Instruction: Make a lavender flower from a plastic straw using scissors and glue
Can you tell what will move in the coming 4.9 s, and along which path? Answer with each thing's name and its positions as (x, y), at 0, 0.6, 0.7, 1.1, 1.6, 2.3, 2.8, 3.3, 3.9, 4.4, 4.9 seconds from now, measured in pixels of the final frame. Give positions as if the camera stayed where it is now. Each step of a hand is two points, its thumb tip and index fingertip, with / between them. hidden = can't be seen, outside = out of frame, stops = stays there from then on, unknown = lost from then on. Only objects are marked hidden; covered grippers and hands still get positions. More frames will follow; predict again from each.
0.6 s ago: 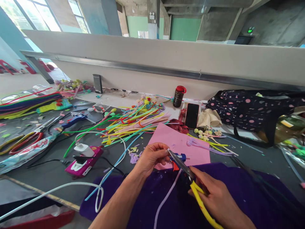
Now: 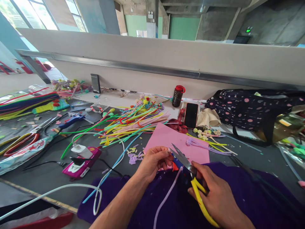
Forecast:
scissors with yellow and red handles: (193, 174) (190, 174) (191, 174) (190, 173) (191, 172) (190, 175) (190, 175) (191, 175) (191, 175) (193, 176) (199, 177)
small lavender straw piece: (169, 151) hidden hidden hidden hidden hidden (170, 153) hidden hidden (174, 156) hidden
left hand: (171, 153)/(170, 155) (177, 156)/(176, 160) (177, 157)/(177, 161) (178, 159)/(178, 161) (176, 158)/(177, 158) (176, 157)/(175, 161) (175, 158)/(175, 162) (176, 159)/(176, 163) (177, 162)/(177, 164) (177, 159)/(174, 162) (185, 190)/(192, 194)

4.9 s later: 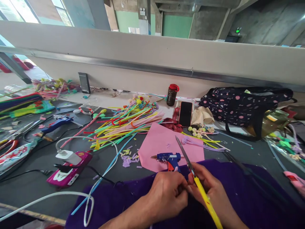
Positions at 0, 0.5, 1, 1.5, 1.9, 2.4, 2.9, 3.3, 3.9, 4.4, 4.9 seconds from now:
scissors with yellow and red handles: (194, 176) (194, 177) (203, 185) (202, 185) (191, 177) (186, 178) (186, 177) (186, 175) (187, 175) stops
left hand: (181, 191)/(188, 194) (182, 188)/(187, 191) (191, 192)/(191, 198) (192, 203)/(192, 199) (172, 162)/(170, 164) (172, 162)/(171, 165) (173, 163)/(172, 164) (172, 165)/(172, 164) (173, 163)/(173, 164) (171, 162)/(170, 163) (172, 162)/(171, 164)
right hand: (188, 185)/(187, 166) (190, 184)/(187, 167) (193, 186)/(191, 172) (194, 195)/(195, 173) (189, 191)/(188, 166) (185, 192)/(183, 167) (186, 189)/(185, 166) (185, 188)/(185, 164) (188, 187)/(185, 163) (187, 188)/(185, 163) (191, 186)/(186, 163)

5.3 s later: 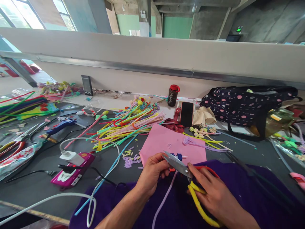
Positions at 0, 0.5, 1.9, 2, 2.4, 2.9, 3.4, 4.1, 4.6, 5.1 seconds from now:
scissors with yellow and red handles: (190, 177) (190, 177) (216, 178) (221, 181) (232, 180) (230, 177) stops
blue glue gun with orange trigger: (178, 158) (178, 158) (178, 158) (178, 158) (178, 158) (178, 158) (171, 162) (178, 158) (179, 159) (182, 162)
left hand: (172, 163)/(172, 165) (173, 165)/(173, 166) (164, 143)/(167, 144) (165, 144)/(167, 145) (167, 137)/(165, 141) (159, 147)/(159, 151) (163, 154)/(164, 156) (159, 151)/(160, 157) (154, 148)/(149, 137) (144, 150)/(142, 140)
right hand: (193, 189)/(188, 165) (192, 190)/(188, 165) (215, 189)/(212, 169) (221, 192)/(218, 172) (236, 191)/(231, 173) (238, 186)/(234, 170) (178, 179)/(184, 179) (189, 172)/(190, 177) (191, 172)/(195, 177) (192, 171)/(198, 177)

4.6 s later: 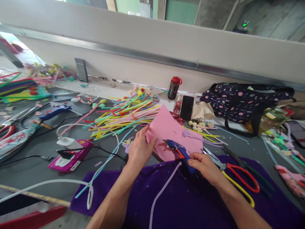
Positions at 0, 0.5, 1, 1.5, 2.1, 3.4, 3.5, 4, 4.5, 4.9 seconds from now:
blue glue gun with orange trigger: (179, 149) (182, 152) (186, 149) (181, 152) (184, 150) (181, 156) (179, 157) (179, 158) (183, 146) (175, 146)
left hand: (154, 138)/(149, 127) (143, 140)/(141, 131) (158, 140)/(158, 139) (171, 146)/(167, 148) (154, 140)/(155, 140) (168, 144)/(168, 137) (168, 144)/(168, 137) (166, 142)/(166, 143) (185, 165)/(187, 156) (183, 158)/(190, 159)
right hand: (188, 161)/(192, 167) (190, 161)/(195, 166) (196, 157)/(194, 165) (189, 163)/(190, 168) (192, 160)/(194, 166) (193, 161)/(187, 170) (191, 163)/(187, 172) (192, 163)/(186, 172) (191, 158)/(183, 166) (184, 157)/(180, 170)

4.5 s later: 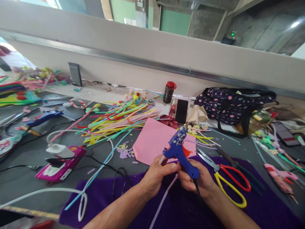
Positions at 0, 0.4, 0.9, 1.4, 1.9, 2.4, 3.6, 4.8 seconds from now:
blue glue gun with orange trigger: (178, 149) (170, 149) (168, 146) (170, 149) (169, 147) hidden (167, 146) (166, 146)
left hand: (180, 168)/(181, 159) (178, 161)/(184, 161) (174, 160)/(175, 163) stops
right hand: (186, 160)/(178, 169) (179, 160)/(176, 174) (185, 141)/(181, 128) (183, 139)/(180, 138) (187, 136)/(181, 130) (183, 134)/(183, 135) (175, 141)/(175, 144) (184, 137)/(181, 139)

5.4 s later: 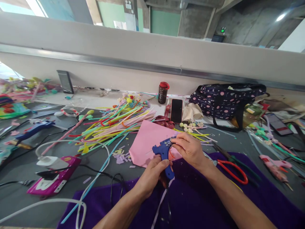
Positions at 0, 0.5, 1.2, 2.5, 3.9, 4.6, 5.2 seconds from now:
blue glue gun with orange trigger: (164, 151) (166, 153) (167, 150) (165, 148) (159, 145) (156, 148) (161, 153)
left hand: (170, 160)/(172, 165) (172, 163)/(170, 170) (171, 162)/(169, 170) (166, 157)/(169, 167) (159, 152)/(165, 154) (160, 158)/(164, 162) (165, 160)/(170, 167)
right hand: (175, 144)/(170, 142) (176, 147)/(174, 150) (182, 139)/(178, 140) (195, 130)/(192, 132) (183, 144)/(184, 141) (194, 135)/(191, 135) (163, 143)/(164, 141)

